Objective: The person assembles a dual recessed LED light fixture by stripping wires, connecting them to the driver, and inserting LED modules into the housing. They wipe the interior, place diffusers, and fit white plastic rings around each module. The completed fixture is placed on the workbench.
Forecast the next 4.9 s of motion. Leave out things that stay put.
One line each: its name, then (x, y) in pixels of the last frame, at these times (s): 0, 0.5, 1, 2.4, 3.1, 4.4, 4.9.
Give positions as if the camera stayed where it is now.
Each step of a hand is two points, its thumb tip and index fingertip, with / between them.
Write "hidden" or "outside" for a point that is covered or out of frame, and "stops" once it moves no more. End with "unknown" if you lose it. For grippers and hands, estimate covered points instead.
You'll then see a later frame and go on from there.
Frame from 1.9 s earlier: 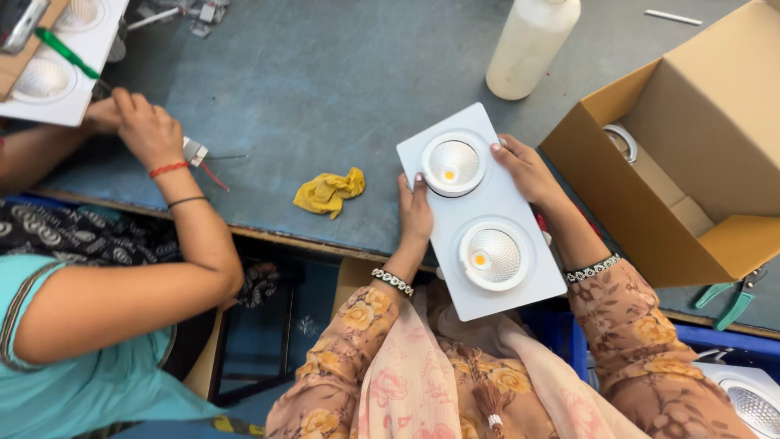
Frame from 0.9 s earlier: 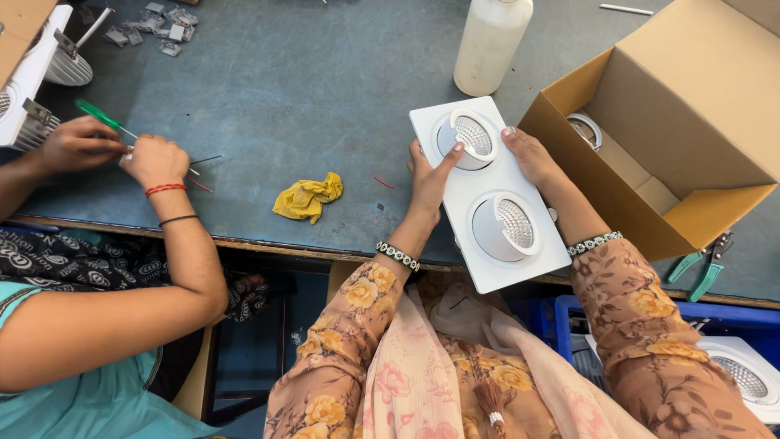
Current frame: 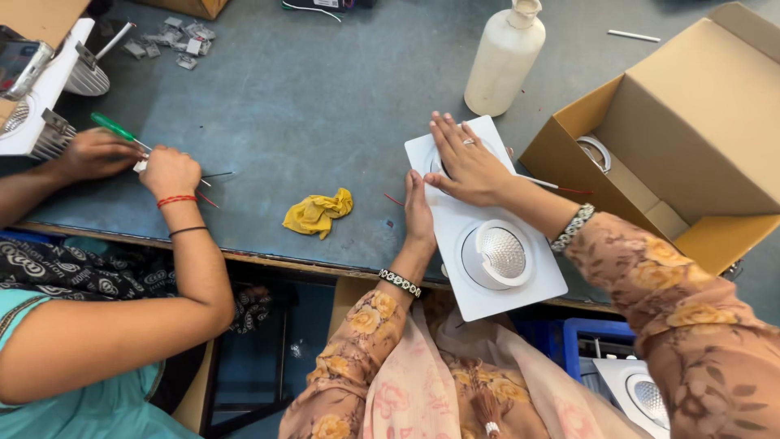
white dual LED light fixture: (484, 218) (487, 221) (482, 232) (470, 216) (394, 118) (420, 98) (420, 98)
open cardboard box: (658, 159) (658, 159) (658, 159) (658, 159) (658, 159) (635, 186) (635, 189)
left hand: (411, 174)/(425, 162) (424, 164)/(434, 157) (427, 177)/(419, 170) (427, 239)/(410, 218) (339, 135)/(333, 110) (463, 261)/(465, 240) (535, 236)/(534, 217)
right hand: (424, 173)/(435, 119) (455, 174)/(461, 120) (490, 167)/(476, 172) (506, 172)/(513, 147) (491, 267)/(494, 261) (609, 291)/(601, 265) (596, 295)/(592, 268)

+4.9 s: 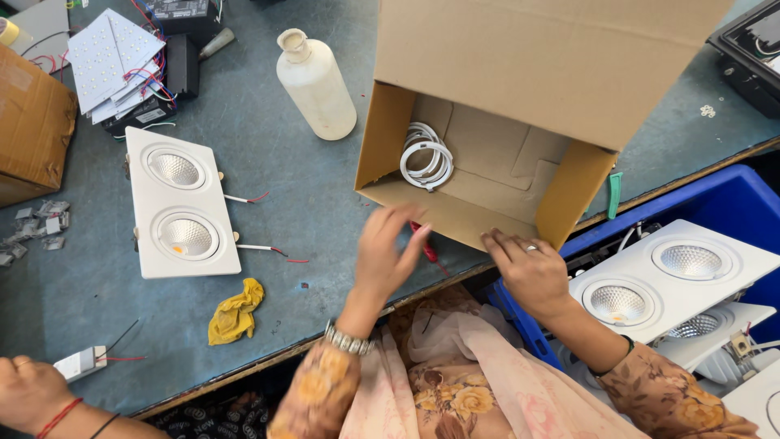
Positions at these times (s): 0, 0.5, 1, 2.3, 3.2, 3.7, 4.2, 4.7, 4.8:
open cardboard box: (494, 137) (490, 139) (470, 143) (479, 117) (477, 116) (476, 113) (475, 110) stops
bunch of white plastic rings: (427, 157) (440, 162) (462, 199) (459, 256) (463, 189) (459, 186) (499, 163) (492, 171) (475, 171)
left hand: (422, 236)/(413, 218) (471, 188)/(462, 166) (436, 194)/(433, 166) (458, 264)/(445, 209) (443, 171)/(455, 125) (434, 162)/(455, 121) (494, 129)/(501, 107) (477, 160)/(466, 123) (455, 153)/(437, 117)
right hand: (504, 257)/(488, 235) (495, 263)/(483, 240) (495, 260)/(482, 239) (514, 221)/(498, 205) (506, 221)/(492, 212) (504, 223)/(489, 214) (512, 230)/(500, 217) stops

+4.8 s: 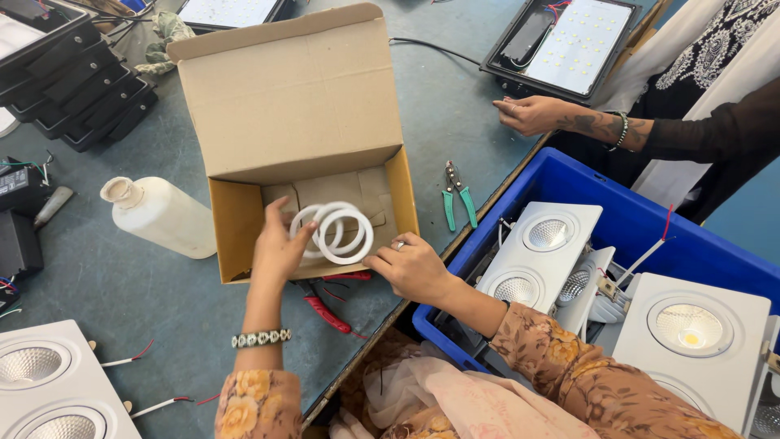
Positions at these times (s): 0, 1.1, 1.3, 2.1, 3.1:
open cardboard box: (307, 178) (301, 213) stops
bunch of white plastic rings: (331, 232) (308, 244) stops
left hand: (314, 220)/(287, 194) (244, 432)/(240, 428) (245, 424)/(240, 420) (248, 417)/(247, 418) outside/(238, 437)
right hand: (387, 269)/(368, 261) (362, 251)/(357, 243) (333, 331)/(324, 317) (330, 341)/(325, 321) (329, 354)/(325, 340)

